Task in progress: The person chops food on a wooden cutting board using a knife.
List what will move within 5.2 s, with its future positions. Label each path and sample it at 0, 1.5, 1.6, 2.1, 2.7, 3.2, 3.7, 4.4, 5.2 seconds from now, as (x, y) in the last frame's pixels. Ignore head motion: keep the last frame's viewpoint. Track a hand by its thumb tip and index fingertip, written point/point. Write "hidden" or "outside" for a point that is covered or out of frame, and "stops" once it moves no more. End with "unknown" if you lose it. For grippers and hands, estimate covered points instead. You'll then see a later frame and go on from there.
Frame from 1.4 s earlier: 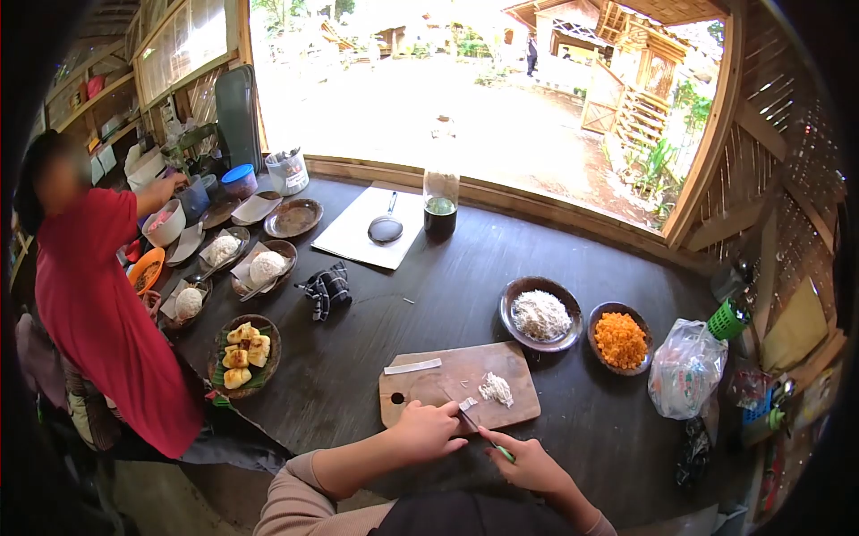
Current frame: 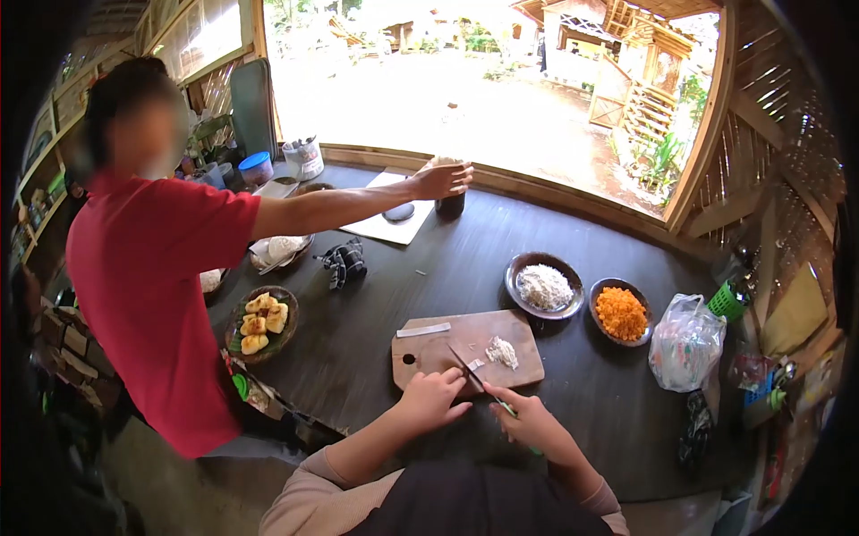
green-handled knife: (482, 385) (469, 373) (467, 374) (476, 372) (476, 370) (468, 369) (474, 372) (471, 376) (467, 374)
right hand: (492, 407)/(484, 384) (483, 394)/(475, 377) (479, 392)/(471, 375) (490, 393)/(482, 368) (491, 394)/(484, 372) (480, 394)/(472, 374) stops

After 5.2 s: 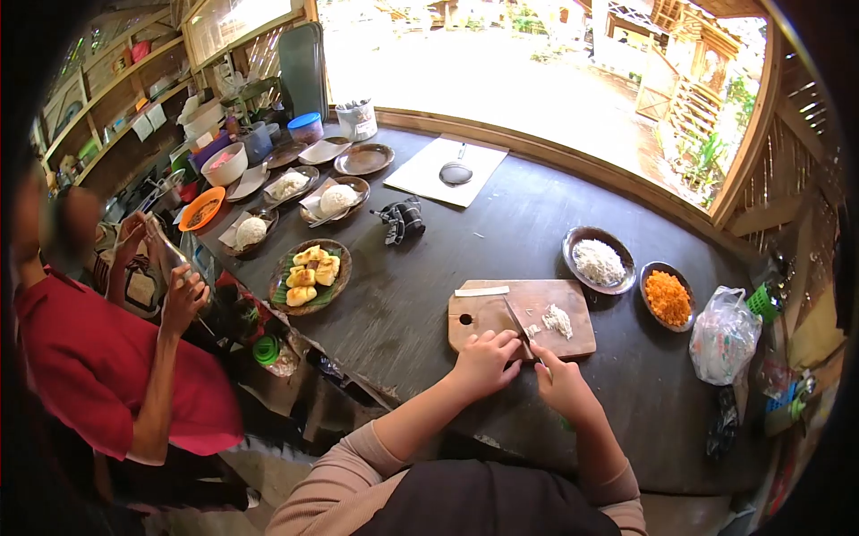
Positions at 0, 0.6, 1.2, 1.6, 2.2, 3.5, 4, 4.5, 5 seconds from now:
green-handled knife: (526, 338) (538, 341) (534, 343) (534, 346) (533, 340) (552, 330) (554, 328) (549, 335) (558, 340)
long white food strip: (482, 291) (482, 291) (482, 291) (482, 291) (482, 291) (492, 291) (499, 298) (518, 304) (537, 311)
left hand: (517, 362)/(515, 340) (518, 360)/(518, 341) (524, 361)/(517, 330) (558, 290)/(554, 265) (565, 288)/(558, 277) (489, 290)/(487, 284) (495, 298)/(496, 293) (519, 320)/(530, 313) (519, 332)/(534, 322)
right hand: (538, 364)/(534, 343) (543, 360)/(541, 336) (542, 365)/(539, 343) (541, 364)/(537, 342) (537, 366)/(535, 340) (557, 357)/(558, 332) (556, 357)/(556, 330) (557, 356)/(559, 335) (567, 368)/(566, 342)

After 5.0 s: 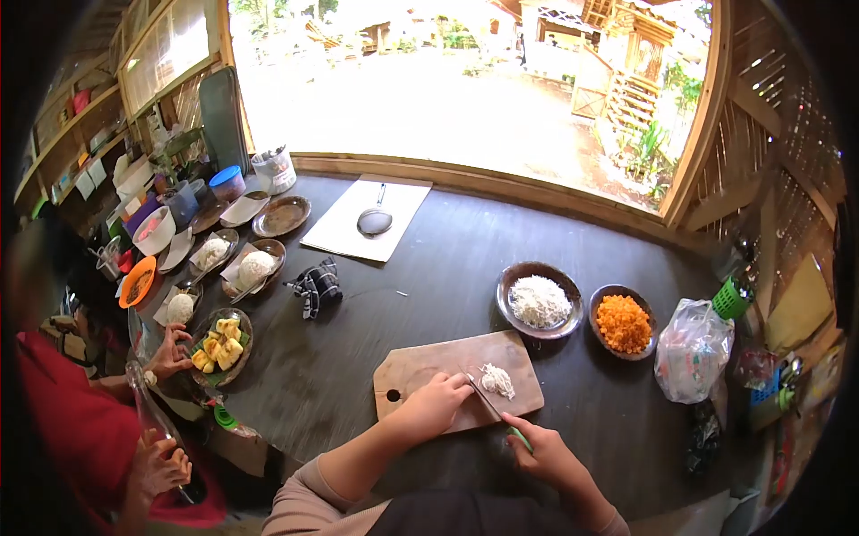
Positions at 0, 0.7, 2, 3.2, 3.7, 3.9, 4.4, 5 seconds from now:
left hand: (452, 403)/(469, 389) (456, 421)/(481, 402) (480, 431)/(480, 406) unknown

